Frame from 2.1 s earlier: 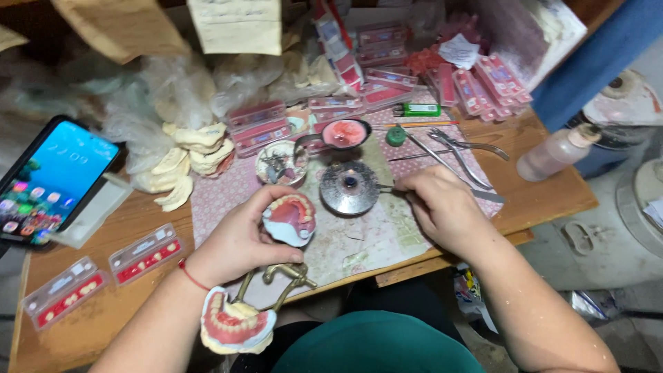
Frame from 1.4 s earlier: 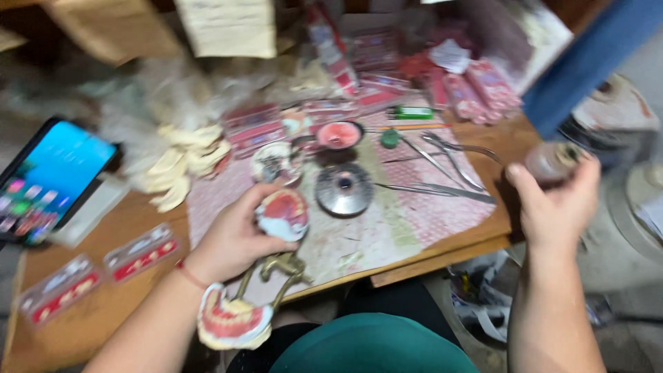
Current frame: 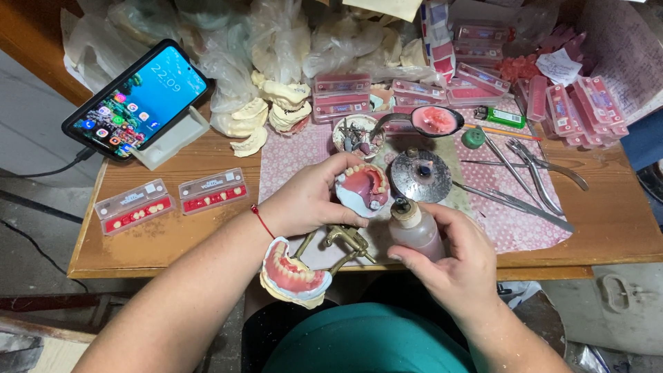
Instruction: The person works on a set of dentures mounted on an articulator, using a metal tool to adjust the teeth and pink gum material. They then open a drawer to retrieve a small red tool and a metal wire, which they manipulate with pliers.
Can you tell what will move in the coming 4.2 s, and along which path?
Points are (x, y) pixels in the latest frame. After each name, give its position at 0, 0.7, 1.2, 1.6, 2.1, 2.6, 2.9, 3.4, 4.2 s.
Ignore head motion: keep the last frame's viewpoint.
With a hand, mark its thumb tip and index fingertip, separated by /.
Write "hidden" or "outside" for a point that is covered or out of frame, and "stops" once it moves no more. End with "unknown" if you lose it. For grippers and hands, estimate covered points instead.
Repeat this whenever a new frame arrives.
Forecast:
flat steel tweezers: (530, 210) (530, 210) (530, 210) (536, 199) (542, 198) (413, 202) (402, 199) (397, 201) (394, 206)
plastic alcohol torch bottle: (416, 232) (570, 208) (626, 210) stops
right hand: (393, 251)/(420, 210) (555, 214)/(603, 196) (645, 210)/outside (545, 229)/(541, 215) (552, 217)/(544, 186) (424, 217)/(424, 213) (392, 217)/(427, 216) (389, 217)/(428, 213) (390, 214)/(419, 221)

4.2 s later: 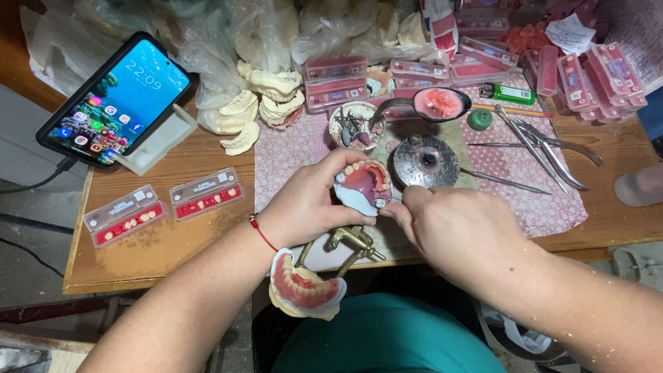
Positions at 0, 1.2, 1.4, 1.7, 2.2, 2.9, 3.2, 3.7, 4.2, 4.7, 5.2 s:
brass articulator with dentures: (344, 239) (342, 242) (341, 242) (343, 240) (343, 239) (344, 238) (344, 238) (342, 240) (340, 241) (330, 226) (301, 211)
flat steel tweezers: (395, 201) (396, 200) (396, 200) (396, 198) (391, 199) (392, 195) (392, 195) (386, 203) (516, 256) (624, 299) (607, 322)
left hand: (371, 224)/(366, 160) (372, 228)/(365, 164) (372, 228)/(366, 163) (372, 226)/(365, 162) (373, 226)/(366, 160) (372, 223)/(365, 159) (372, 223)/(365, 160) (373, 224)/(368, 159) (369, 227)/(367, 164) (354, 215)/(351, 154) (313, 207)/(338, 155)
right hand: (391, 209)/(423, 214) (392, 217)/(424, 212) (390, 215)/(422, 216) (389, 215)/(425, 211) (389, 213)/(419, 216) (387, 208)/(417, 210) (387, 208)/(416, 211) (386, 208)/(407, 228) (469, 213)/(485, 244) (648, 294)/(637, 303) (617, 324)/(622, 326)

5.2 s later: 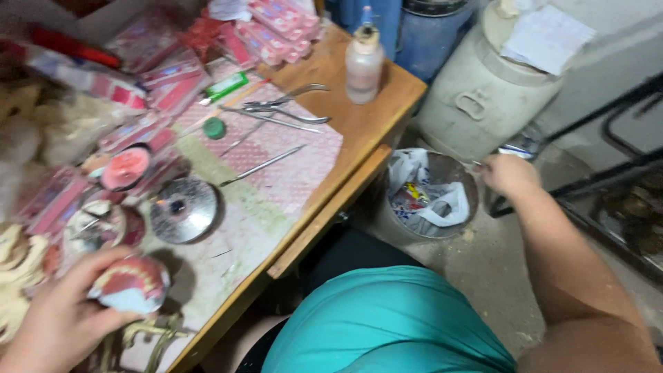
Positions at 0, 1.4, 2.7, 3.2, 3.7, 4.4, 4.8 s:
flat steel tweezers: (478, 166) (267, 163) stops
wooden drawer of hand tools: (331, 210) (331, 210) hidden (345, 284) stops
red-handled wire cutters: hidden hidden hidden hidden (318, 257) outside outside
left hand: (146, 318)/(131, 257) outside outside outside outside outside outside
right hand: (473, 169)/(480, 165) (374, 189)/(382, 187) unknown

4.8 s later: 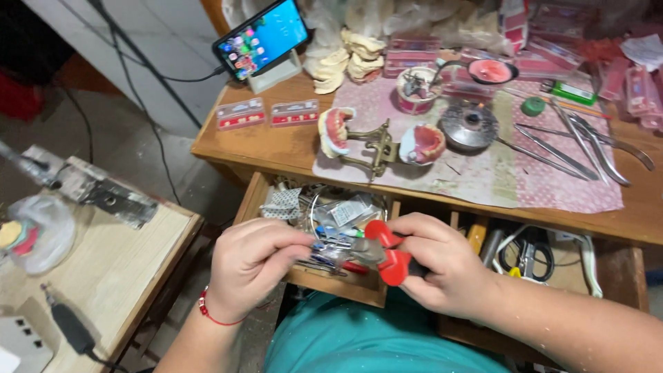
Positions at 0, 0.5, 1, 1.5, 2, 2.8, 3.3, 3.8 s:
red-handled wire cutters: (385, 253) (392, 230) (370, 241) (370, 242) (370, 237) (371, 237) (372, 236) (366, 256)
coil of metal wire: (319, 247) (205, 207) (314, 223) (307, 212) (309, 205) (298, 205) (298, 205) (299, 197)
left hand: (307, 251)/(309, 245) (168, 251)/(180, 244) (305, 233)/(323, 213) (321, 255)/(331, 223) (332, 247)/(344, 220) (332, 248)/(345, 224) (332, 247)/(345, 223) (342, 250)/(341, 256)
right hand: (391, 268)/(392, 257) (390, 255)/(396, 237) (409, 265)/(362, 244) (409, 269)/(364, 249) (406, 261)/(373, 256) (408, 257)/(375, 252) (409, 256)/(376, 252) (399, 258)/(368, 239)

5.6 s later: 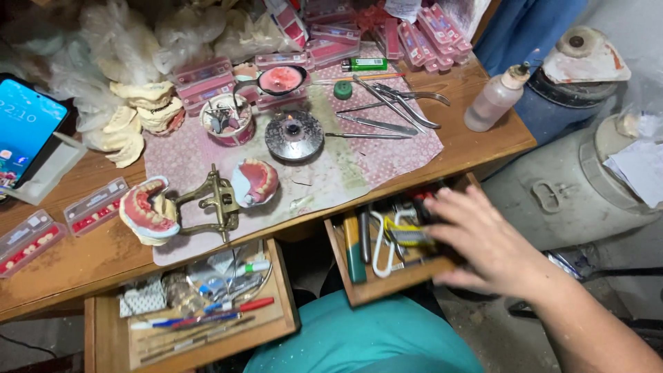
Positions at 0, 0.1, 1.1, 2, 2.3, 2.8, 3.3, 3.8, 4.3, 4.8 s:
wooden drawer of pens and wire: (192, 306) (187, 306) (104, 304) stops
wooden drawer of hand tools: (404, 243) (399, 221) (393, 214) stops
short piece of wire: hidden hidden hidden (287, 232) (278, 245) (262, 251) (264, 250) (278, 246) (283, 259) (287, 271)
steel bending pliers: (410, 102) (410, 102) (438, 135) (318, 201) (312, 230) (299, 252) (301, 251) (310, 246) (311, 255) (309, 266)
right hand: (437, 279)/(429, 230) (421, 238)/(440, 213) (450, 131)/(442, 142) (291, 233)/(291, 226) (290, 247)/(286, 244) (310, 258)/(278, 260) (309, 259)/(282, 261) (319, 252)/(296, 266) (303, 256)/(302, 275) (300, 262)/(304, 285)

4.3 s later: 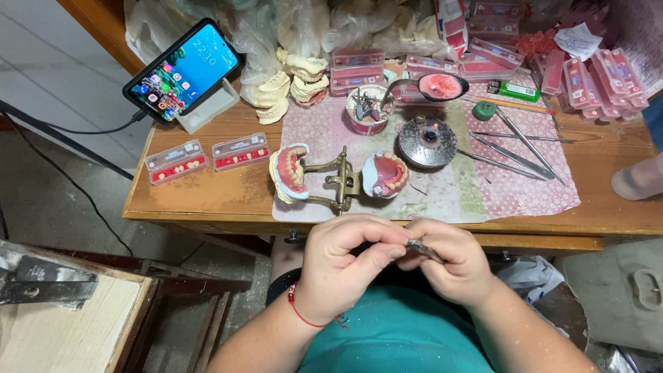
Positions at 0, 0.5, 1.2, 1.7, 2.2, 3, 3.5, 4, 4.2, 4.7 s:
short piece of wire: (407, 246) (411, 257) (413, 261) (410, 260) (406, 246) (391, 239) (386, 233) stops
steel bending pliers: (426, 251) (426, 260) (425, 263) (421, 262) (445, 225) (422, 244) (419, 254) (418, 256) stops
left hand: (403, 248)/(403, 246) (406, 256)/(405, 255) (410, 263)/(404, 261) (404, 264)/(400, 259) (392, 256)/(400, 251) (388, 246)/(380, 246) (387, 247)/(378, 246) (389, 249)/(378, 248) (389, 249)/(378, 248) (389, 245)/(384, 245)
right hand: (417, 249)/(407, 266) (417, 254)/(410, 276) (414, 256)/(417, 268) (413, 259)/(402, 260) (410, 251)/(410, 244) (438, 280)/(396, 259) (443, 287)/(394, 267) (440, 286)/(404, 279) (438, 282)/(407, 279) (437, 272)/(415, 277)

